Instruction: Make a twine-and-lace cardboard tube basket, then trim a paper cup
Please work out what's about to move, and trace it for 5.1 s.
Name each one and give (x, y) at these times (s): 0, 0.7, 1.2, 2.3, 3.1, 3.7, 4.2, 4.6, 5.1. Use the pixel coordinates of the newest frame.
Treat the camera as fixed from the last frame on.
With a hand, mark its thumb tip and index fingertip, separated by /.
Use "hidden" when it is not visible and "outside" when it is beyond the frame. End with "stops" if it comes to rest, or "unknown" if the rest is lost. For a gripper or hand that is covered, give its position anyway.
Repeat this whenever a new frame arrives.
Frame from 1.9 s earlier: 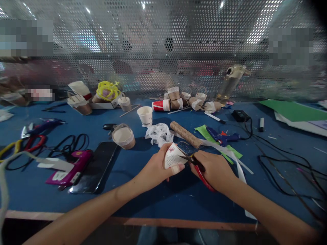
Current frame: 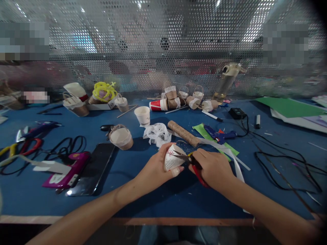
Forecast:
red and yellow handled scissors: (193, 163) (192, 163) (201, 157) (199, 160) (203, 159) (200, 159) (197, 160) (196, 159) (196, 158)
left hand: (183, 168)/(176, 146) (182, 168)/(174, 144) (184, 171)/(176, 146) (178, 159)/(176, 147) (178, 165)/(171, 142) (180, 167)/(172, 143) (172, 167)/(171, 143) (175, 170)/(177, 147) (174, 171)/(177, 150)
right hand: (193, 160)/(195, 161) (193, 161)/(194, 162) (196, 154)/(199, 158) (195, 158)/(197, 161) (195, 158)/(197, 177) (193, 159)/(198, 162) (192, 160)/(197, 160) (194, 160)/(197, 159) (194, 157)/(196, 154)

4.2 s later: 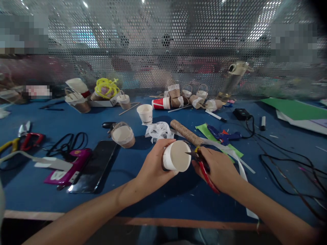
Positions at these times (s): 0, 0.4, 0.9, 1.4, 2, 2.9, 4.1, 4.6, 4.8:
white printed paper cup: (177, 157) (181, 160) (182, 161) (183, 163) (184, 166) (185, 170) (181, 158) (184, 164) (184, 164)
left hand: (176, 168)/(175, 143) (178, 170)/(181, 147) (177, 171)/(181, 150) (178, 175)/(180, 151) (182, 179)/(182, 152) (184, 184)/(185, 155) (184, 173)/(179, 144) (182, 176)/(182, 149) (182, 177)/(182, 150)
right hand: (195, 161)/(200, 161) (197, 161)/(200, 160) (198, 158)/(200, 155) (206, 156)/(202, 155) (210, 155)/(205, 155) (214, 156)/(205, 154) (204, 156)/(204, 154) (208, 156)/(204, 154) (211, 156)/(205, 156)

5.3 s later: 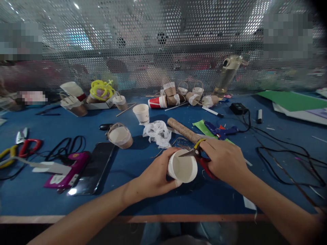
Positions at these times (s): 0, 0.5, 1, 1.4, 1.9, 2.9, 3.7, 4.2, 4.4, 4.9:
white printed paper cup: (182, 167) (182, 166) (182, 168) (181, 167) (173, 162) (170, 149) (167, 147) (166, 147) (167, 148) (170, 150)
red and yellow handled scissors: (200, 156) (201, 155) (200, 155) (206, 152) (204, 152) (202, 153) stops
left hand: (181, 182)/(182, 151) (179, 182)/(180, 150) (179, 183)/(181, 152) (183, 191)/(185, 158) (166, 172)/(187, 168) (170, 151)/(180, 152) (171, 152)/(174, 146) (176, 154)/(174, 149) (176, 155)/(174, 145) (178, 158)/(175, 143)
right hand: (210, 151)/(203, 150) (211, 151)/(203, 150) (212, 151)/(204, 150) (198, 151)/(202, 153) (195, 151)/(203, 155) (191, 153)/(203, 157) (190, 155)/(204, 158) stops

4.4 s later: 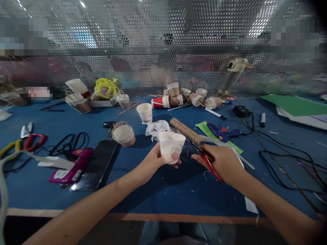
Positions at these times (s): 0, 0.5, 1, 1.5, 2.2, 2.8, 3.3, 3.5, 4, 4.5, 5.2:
white printed paper cup: (171, 147) (173, 149) (173, 149) (173, 149) (175, 149) (178, 152) (180, 153) (180, 153) (182, 154) (184, 157) (184, 162)
left hand: (180, 155)/(177, 145) (182, 158)/(178, 143) (184, 163)/(179, 143) (184, 165)/(179, 146) (183, 165)/(175, 143) (173, 160)/(174, 139) (171, 161)/(174, 142) (172, 160)/(176, 140) (172, 164)/(175, 144) (173, 166)/(178, 146) (178, 173)/(180, 148)
right hand: (193, 156)/(206, 159) (193, 156)/(206, 159) (193, 155)/(205, 159) (192, 156)/(205, 160) (193, 155)/(206, 160) (194, 156)/(203, 155) (197, 156)/(202, 153) (198, 156)/(202, 153) (200, 155)/(202, 152) (209, 152)/(206, 153) (213, 152)/(206, 150)

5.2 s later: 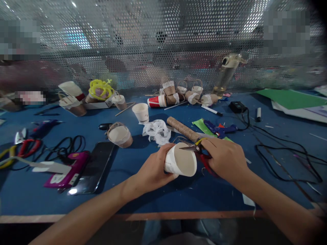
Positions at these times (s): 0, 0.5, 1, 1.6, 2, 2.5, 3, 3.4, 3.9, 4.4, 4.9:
white printed paper cup: (181, 160) (182, 163) (182, 167) (182, 169) (182, 173) (182, 177) (177, 161) (177, 153) (178, 154) (178, 153) (180, 156)
red and yellow handled scissors: (201, 152) (201, 151) (201, 153) (200, 154) (200, 158) (200, 161) (208, 154) (206, 153) (203, 156) (203, 154) (205, 151)
left hand: (175, 171)/(176, 146) (177, 176)/(178, 149) (176, 180)/(180, 151) (179, 188)/(184, 155) (180, 195)/(186, 161) (178, 207)/(189, 168) (178, 187)/(184, 153) (177, 162)/(182, 148) (183, 168)/(181, 147) (184, 169)/(181, 146) (183, 164)/(185, 151)
right hand: (209, 149)/(203, 147) (210, 148)/(202, 146) (212, 151)/(203, 150) (212, 152)/(203, 150) (210, 153)/(204, 155) (212, 159)/(203, 158) (194, 154)/(204, 162) (191, 159)/(201, 165) (190, 162)/(197, 164) (189, 161)/(198, 164) (190, 153)/(198, 159)

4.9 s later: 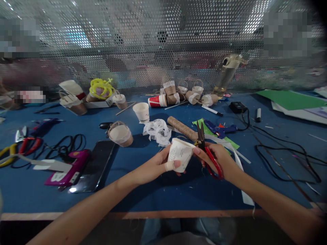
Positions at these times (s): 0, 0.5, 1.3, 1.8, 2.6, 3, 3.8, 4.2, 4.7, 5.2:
white printed paper cup: (180, 155) (179, 155) (181, 154) (177, 153) (177, 151) (175, 148) (179, 154) stops
red and yellow handled scissors: (205, 150) (203, 152) (203, 147) (202, 149) (200, 152) stops
left hand: (184, 163)/(186, 150) (186, 174)/(184, 150) (184, 163)/(187, 151) (186, 169)/(182, 146) (184, 169)/(178, 143) (180, 163)/(173, 140) (173, 164)/(174, 144) stops
right hand: (190, 152)/(198, 158) (189, 157)/(196, 160) (190, 153)/(191, 147) (189, 155)/(190, 151) (190, 153)/(193, 153) (191, 153)/(197, 153) (202, 151)/(199, 148) (200, 150)/(201, 148) (200, 150)/(200, 148) (201, 148)/(202, 147)

